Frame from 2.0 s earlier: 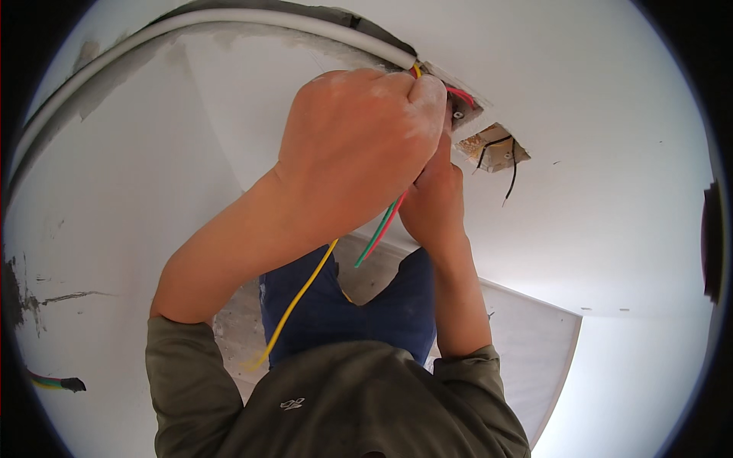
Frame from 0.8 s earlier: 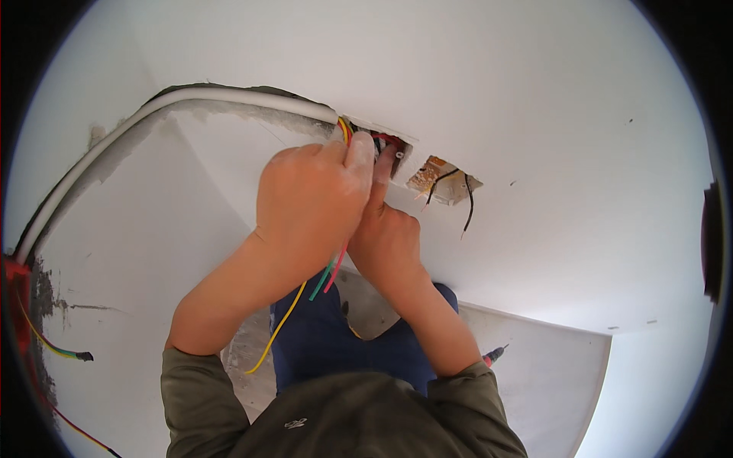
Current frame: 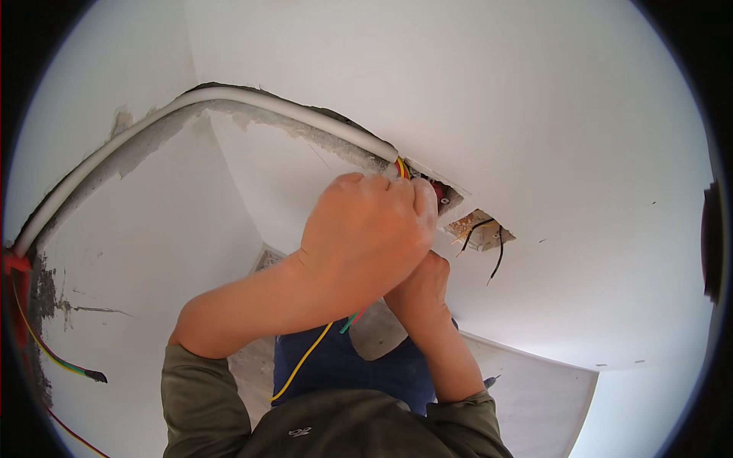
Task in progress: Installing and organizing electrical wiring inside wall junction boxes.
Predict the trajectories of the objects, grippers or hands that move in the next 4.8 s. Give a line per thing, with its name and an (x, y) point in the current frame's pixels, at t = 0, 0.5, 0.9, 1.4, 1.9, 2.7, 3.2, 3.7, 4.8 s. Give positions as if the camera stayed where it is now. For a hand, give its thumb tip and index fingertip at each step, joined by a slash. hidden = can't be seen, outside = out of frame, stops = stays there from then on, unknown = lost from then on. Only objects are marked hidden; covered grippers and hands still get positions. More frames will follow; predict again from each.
red wire: (424, 181) (421, 179) (418, 178) (432, 183) hidden hidden hidden (443, 185) hidden
bunch of yellow, green and red wires: (340, 324) (351, 310) (367, 271) (348, 296) (350, 303) (352, 282) (355, 284) (349, 316) (354, 303)
left hand: (399, 221)/(404, 201) (396, 213)/(401, 200) (382, 199)/(390, 193) (386, 203)/(397, 186) (390, 210)/(404, 194) (376, 203)/(398, 179) (381, 200)/(406, 179) (413, 212)/(427, 186) (403, 215)/(428, 199)
right hand: (384, 254)/(391, 247) (380, 249)/(389, 242) (383, 257)/(418, 213) (478, 280)/(486, 252) (480, 250)/(473, 207) (455, 250)/(457, 199) (449, 252)/(450, 213) (469, 250)/(466, 204) (470, 250)/(469, 213)

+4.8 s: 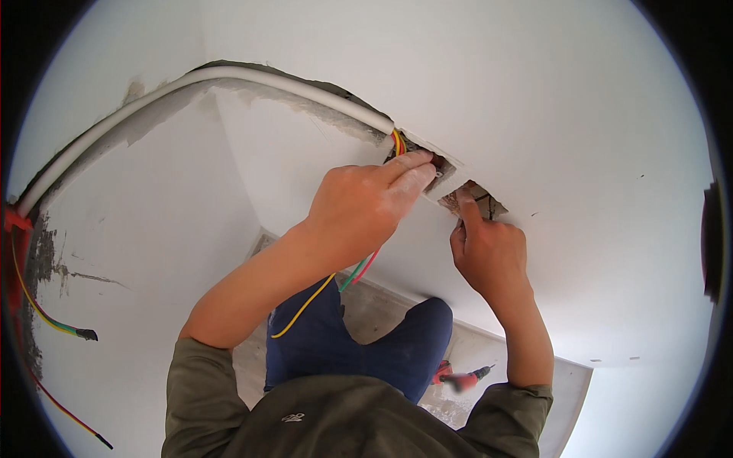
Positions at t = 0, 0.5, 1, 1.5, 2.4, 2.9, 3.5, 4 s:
red wire: hidden hidden hidden (404, 161) (405, 166) (405, 183) (410, 183) (415, 184)
bunch of yellow, green and red wires: (349, 273) (355, 270) (374, 239) stops
left hand: (399, 188)/(423, 172) (398, 189)/(412, 175) (401, 169)/(405, 165) (392, 149)/(393, 145) (404, 147)/(398, 141) (405, 149)/(396, 151) (401, 156)/(396, 149) (409, 155)/(399, 152)
right hand: (465, 228)/(464, 192) (463, 225)/(460, 185) (446, 226)/(450, 186) (426, 275)/(436, 233) (422, 276)/(442, 240) (407, 278)/(420, 239) (395, 279)/(404, 244) (468, 245)/(485, 226)

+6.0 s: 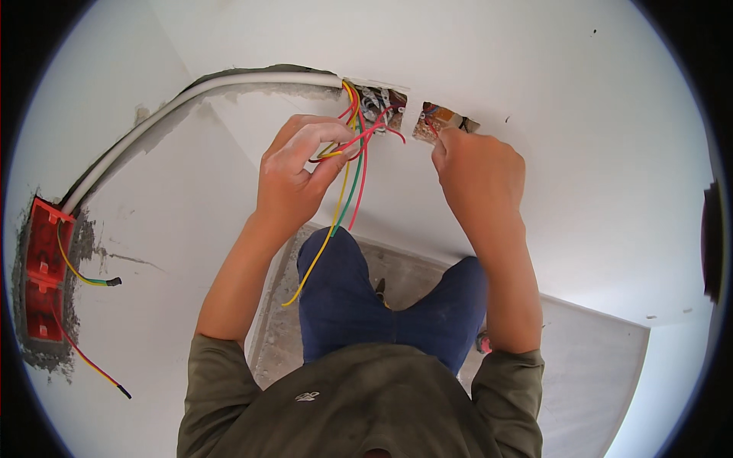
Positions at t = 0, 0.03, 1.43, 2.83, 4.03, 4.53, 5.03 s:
red wire: (432, 128) (432, 127) (431, 125) (441, 138) (460, 173) (449, 183) (457, 176)
red wire: (369, 133) (368, 132) (355, 180) (389, 153) (382, 151) (372, 182) (380, 199)
yellow-green wire: (332, 153) (327, 151) (322, 167) (367, 135) (352, 131) (340, 158) (345, 147)
left hand: (343, 147)/(340, 137) (339, 145)/(337, 134) (329, 130)/(344, 115) (376, 131)/(377, 116) (352, 125)/(354, 116) (349, 163)/(356, 147) (334, 186)/(353, 166)
right hand: (442, 142)/(452, 153) (444, 146)/(454, 156) (438, 134)/(448, 145) (481, 162)/(471, 170) (512, 217)/(505, 228) (489, 234)/(477, 243) (461, 218)/(467, 186)

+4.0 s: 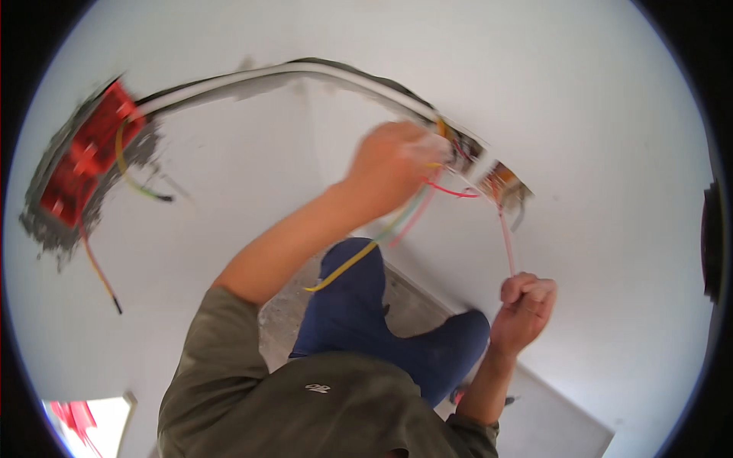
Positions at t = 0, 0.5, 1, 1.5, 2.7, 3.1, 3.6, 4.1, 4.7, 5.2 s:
red wire: (451, 192) (438, 215) (439, 232) (481, 167) (454, 157) (469, 155) (475, 157) (473, 157) (468, 153) (460, 152)
yellow-green wire: (434, 165) (427, 185) (434, 177) (434, 180) (432, 208) stops
left hand: (435, 160)/(440, 153) (424, 191)/(436, 181) (405, 206)/(429, 195) (425, 149)/(435, 134) (423, 166)/(434, 159) (453, 155)/(440, 159) (459, 162)/(451, 164) (457, 176)/(449, 176) (459, 153)/(462, 147) (453, 147)/(451, 144)
right hand: (535, 287)/(526, 294) (511, 296)/(498, 300) (500, 271)/(513, 247) (530, 209)/(531, 203) (483, 193)/(488, 202) (519, 241)/(522, 232) (496, 255)/(497, 247) (491, 261)/(491, 254) (491, 258)/(494, 250) (488, 265)/(491, 258)

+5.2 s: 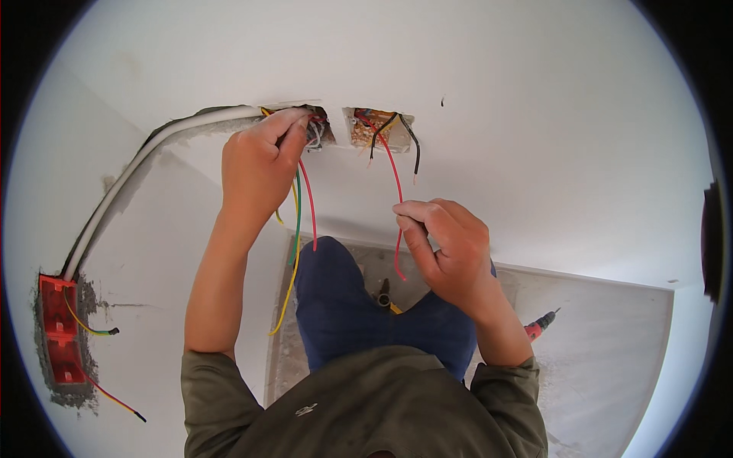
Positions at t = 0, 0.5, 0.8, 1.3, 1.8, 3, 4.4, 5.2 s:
red wire: (400, 197) (372, 243) stops
red wire: (314, 119) (306, 117) (309, 117) (320, 121) (327, 115) (315, 127) (403, 182) (412, 175)
yellow-green wire: (281, 219) (281, 219) (281, 219) (281, 219) (281, 219) (281, 219) (227, 147) (317, 201)
left hand: (300, 122)/(302, 118) (291, 123)/(293, 113) (303, 128)/(305, 115) (301, 119)/(303, 108) (308, 120)/(305, 116) (301, 150)/(296, 129) (241, 147)/(251, 126) (301, 189)/(313, 186)
right hand: (409, 219)/(405, 211) (415, 228)/(414, 218) (409, 226)/(408, 213) (377, 138)/(380, 138) (397, 135)/(396, 138) (370, 124)/(369, 124) (439, 221)/(430, 227) (461, 213)/(450, 215)

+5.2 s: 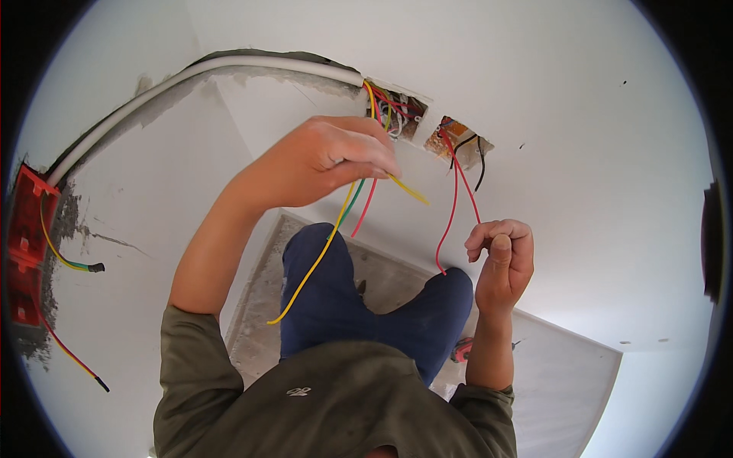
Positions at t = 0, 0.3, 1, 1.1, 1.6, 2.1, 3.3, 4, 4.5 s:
red wire: (468, 191) (467, 190) (453, 174) stops
yellow-green wire: (403, 185) (416, 184) (391, 163) (388, 164) (391, 168) (382, 165) (420, 153) (418, 134) (416, 120)
left hand: (377, 169)/(392, 171) (379, 169)/(403, 171) (377, 130)/(394, 115) (375, 117)/(389, 99) (362, 123)/(373, 98) (356, 106)/(368, 96) (388, 115)/(379, 105) (398, 111)/(389, 104) (392, 99)/(383, 92)
right hand: (503, 233)/(491, 233) (491, 235)/(475, 232) (412, 211)/(414, 193) (410, 214)/(411, 195) (411, 214)/(416, 216) (392, 202)/(393, 202) (413, 189)/(412, 160) (426, 176)/(428, 150) (429, 158)/(423, 141)

